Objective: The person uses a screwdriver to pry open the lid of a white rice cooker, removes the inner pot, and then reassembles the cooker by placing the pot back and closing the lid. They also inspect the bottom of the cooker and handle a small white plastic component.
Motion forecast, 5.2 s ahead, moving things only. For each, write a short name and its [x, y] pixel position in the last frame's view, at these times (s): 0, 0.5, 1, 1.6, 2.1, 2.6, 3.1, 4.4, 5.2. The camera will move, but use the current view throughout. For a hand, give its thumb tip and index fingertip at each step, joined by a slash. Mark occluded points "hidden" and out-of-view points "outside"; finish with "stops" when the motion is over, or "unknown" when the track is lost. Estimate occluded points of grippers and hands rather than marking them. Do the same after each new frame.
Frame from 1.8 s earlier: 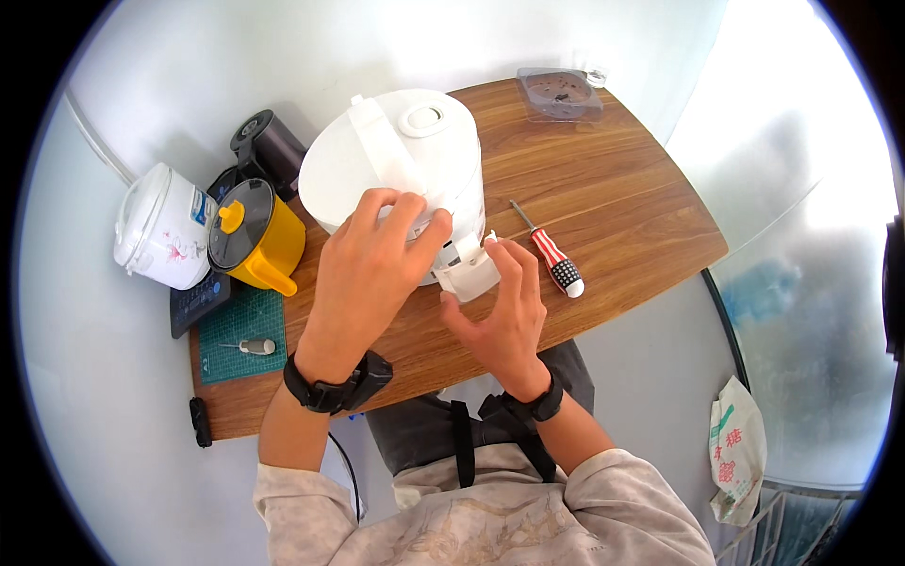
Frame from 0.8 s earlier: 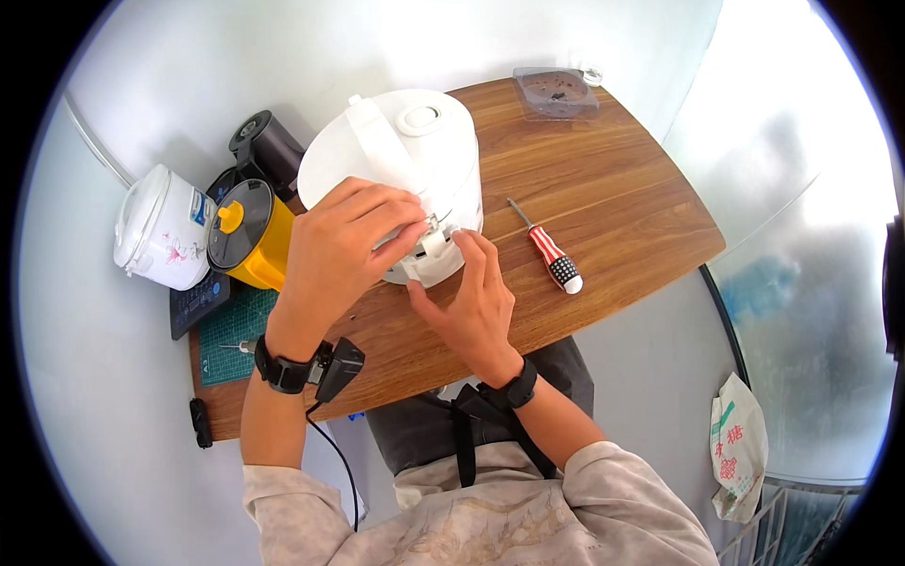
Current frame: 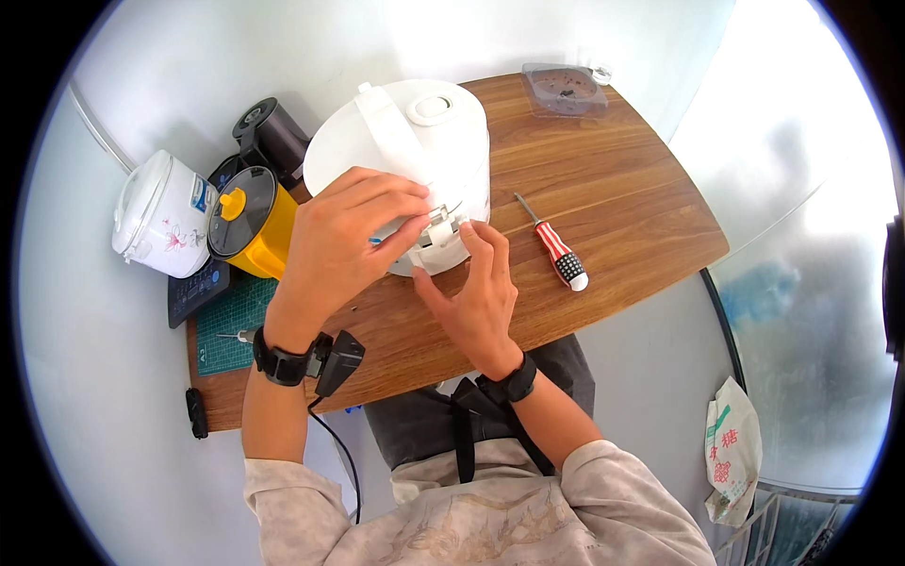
white plastic hinge cover: [443, 246] [443, 243] [443, 236] [446, 235] [448, 251] [446, 248] [445, 239] [453, 237] [461, 259]
left hand: [416, 221]/[418, 208] [400, 213]/[411, 202] [418, 237]/[417, 202] [431, 229]/[424, 206] [411, 224]/[422, 208] [405, 225]/[419, 210] [411, 231]/[419, 214] [432, 237]/[425, 219] [408, 248]/[425, 219]
right hand: [423, 270]/[463, 222] [423, 264]/[468, 216] [418, 257]/[462, 208] [419, 253]/[462, 208] [426, 271]/[473, 223] [425, 269]/[472, 221] [421, 260]/[468, 209] [434, 249]/[474, 207] [494, 263]/[492, 257]

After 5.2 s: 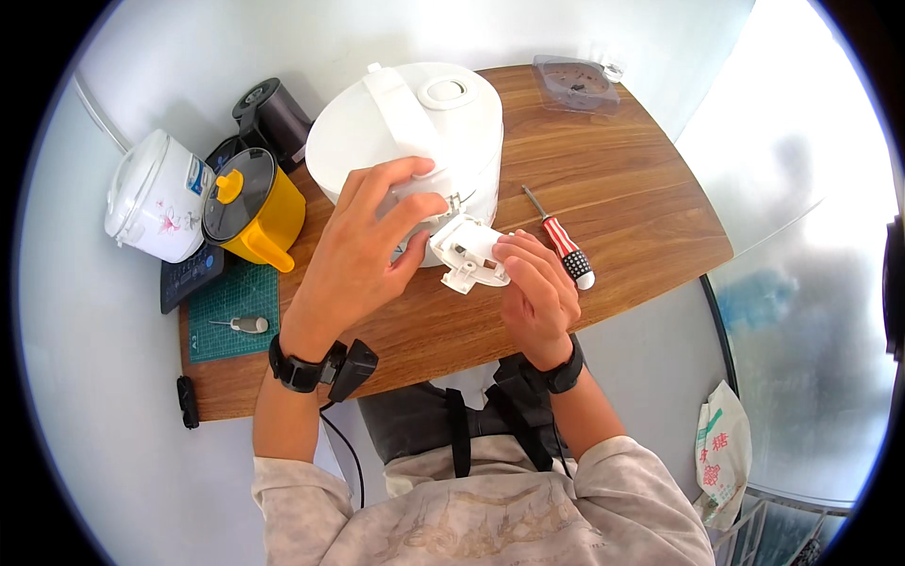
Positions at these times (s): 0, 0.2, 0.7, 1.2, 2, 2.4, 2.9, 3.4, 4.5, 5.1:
white plastic hinge cover: [471, 252] [459, 247] [456, 215] [455, 207] [449, 225] [451, 226] [446, 225] [444, 225] [450, 214] [447, 213]
small dark screw: hidden hidden hidden hidden [353, 300] hidden hidden hidden [449, 227] [452, 220]
left hand: [414, 237]/[435, 208] [410, 244]/[437, 203] [437, 238]/[435, 194] [433, 214]/[433, 200] [438, 209]/[423, 194] [439, 213]/[429, 195] [430, 213]/[425, 198] [415, 216]/[427, 200] [429, 227]/[437, 204] [431, 225]/[436, 204]
right hand: [504, 257]/[504, 251] [488, 250]/[488, 230] [473, 221]/[481, 187] [467, 216]/[491, 202] [400, 298]/[396, 288] [344, 285]/[341, 284] [350, 278]/[344, 270] [365, 286]/[360, 281] [454, 234]/[460, 223] [457, 230]/[462, 220]

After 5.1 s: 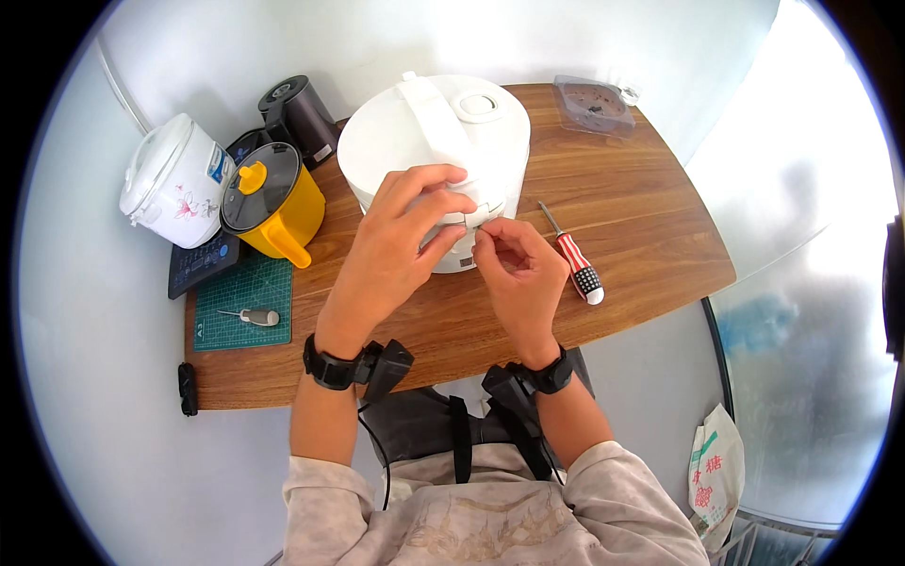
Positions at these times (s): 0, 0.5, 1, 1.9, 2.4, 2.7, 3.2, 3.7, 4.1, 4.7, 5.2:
stars-and-stripes screwdriver: [573, 255] [573, 255] [573, 255] [565, 249] [567, 255] [569, 308] [544, 317] [539, 317] [538, 316] [532, 325] [537, 314]
left hand: [456, 232]/[464, 213] [455, 231]/[463, 212] [464, 238]/[468, 210] [465, 232]/[477, 194] [467, 236]/[500, 182] [459, 238]/[493, 187] [460, 239]/[497, 185] [458, 239]/[494, 184] [458, 240]/[494, 184] [459, 239]/[493, 185] [466, 246]/[500, 181]
right hand: [478, 239]/[484, 230] [478, 230]/[494, 226] [477, 225]/[489, 229] [543, 249]/[549, 236] [564, 274]/[577, 255] [575, 328]/[584, 300] [546, 344]/[553, 326] [537, 341]/[548, 318] [533, 338]/[548, 306] [524, 364]/[538, 325] [555, 328]/[537, 321]

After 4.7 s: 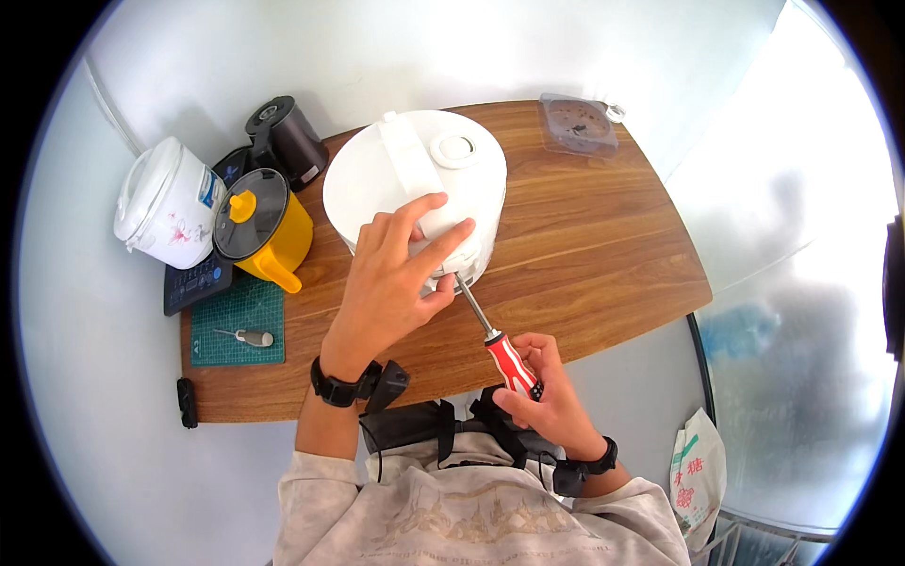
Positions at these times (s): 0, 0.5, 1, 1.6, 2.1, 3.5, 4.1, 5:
white plastic hinge cover: [454, 269] [457, 265] [474, 236] [468, 244] stops
stars-and-stripes screwdriver: [505, 355] [509, 345] [540, 301] [544, 293] [547, 290] [547, 291] [545, 293] [540, 297]
left hand: [438, 278]/[469, 231] [444, 283]/[476, 227] [470, 243]/[492, 190] [455, 186]/[461, 145] [465, 192]/[463, 154] [475, 209]/[461, 148] stops
right hand: [497, 390]/[511, 353] [526, 357]/[511, 349] [545, 338]/[565, 306] [552, 319]/[569, 295] [557, 320]/[564, 303] [556, 331]/[577, 306] [570, 316]/[571, 306] [559, 334]/[562, 312]

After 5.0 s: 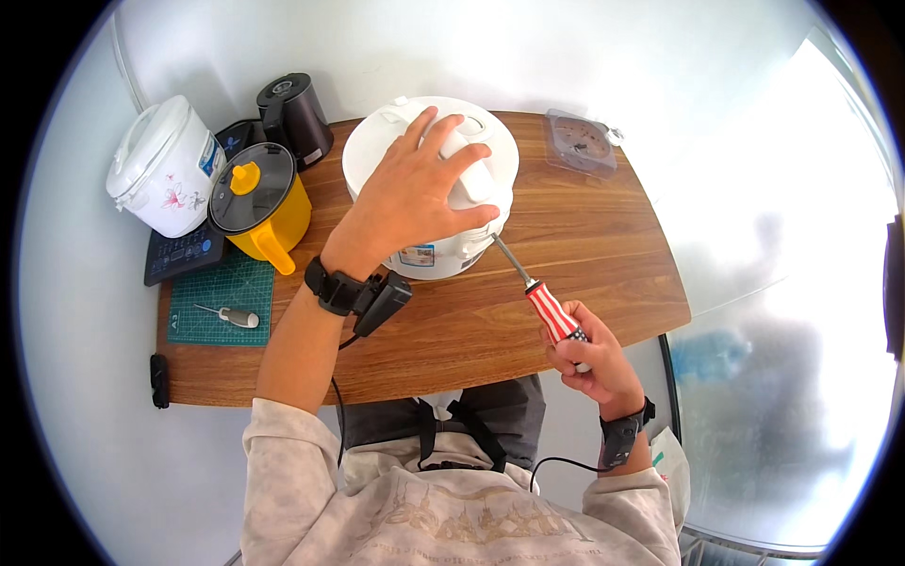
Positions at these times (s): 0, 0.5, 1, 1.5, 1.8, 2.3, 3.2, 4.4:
right hand: [555, 337]/[557, 318] [561, 313]/[572, 301] [558, 337]/[575, 308] [560, 322]/[565, 308] [549, 337]/[564, 312] [571, 310]/[566, 293] [567, 315]/[560, 305] [545, 315]/[560, 289]

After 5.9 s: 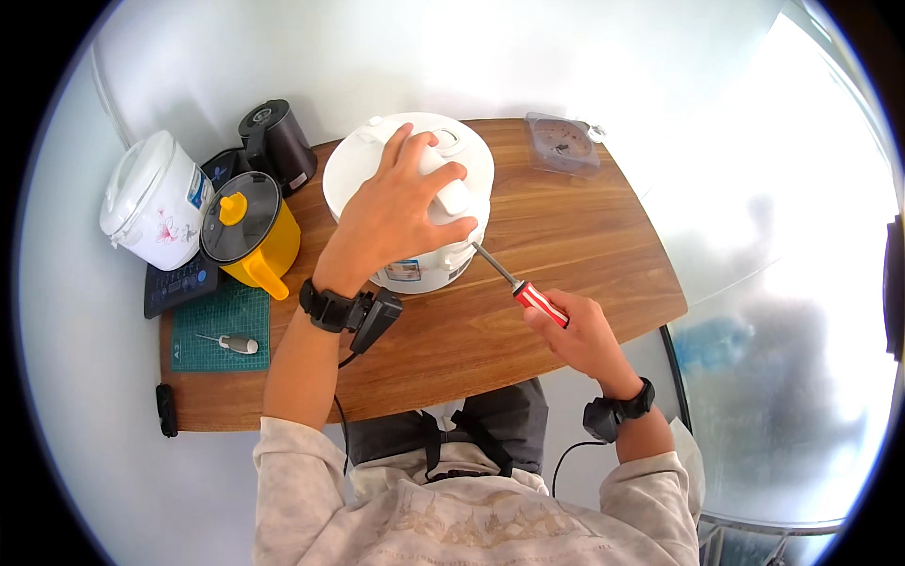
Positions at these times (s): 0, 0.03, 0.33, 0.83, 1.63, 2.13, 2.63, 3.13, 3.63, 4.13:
plain white rice cooker: [412, 201] [411, 200] [411, 199] [415, 203] [412, 206] [454, 173] [472, 134] [477, 109] stops
white plastic hinge cover: [460, 253] [458, 252] [456, 253] [460, 249] [487, 234] hidden hidden hidden hidden hidden
stars-and-stripes screwdriver: [529, 296] [529, 294] [525, 298] [558, 288] [529, 257] [546, 221] [551, 250] [570, 322] [578, 311] [581, 305]
left hand: [462, 221]/[457, 175] [462, 221]/[457, 175] [460, 220]/[454, 181] [395, 150]/[402, 141] [330, 206]/[347, 205] [449, 223]/[384, 178] [478, 170]/[405, 142] [489, 134]/[420, 110] [478, 154]/[445, 123] [231, 198]/[226, 184]
right hand: [527, 309]/[534, 312] [527, 309]/[532, 312] [522, 310]/[523, 317] [551, 304]/[554, 302] [494, 260]/[495, 225] [521, 219]/[528, 188] [527, 250]/[534, 217] [550, 327]/[557, 297] [558, 314]/[561, 293] [563, 305]/[565, 290]

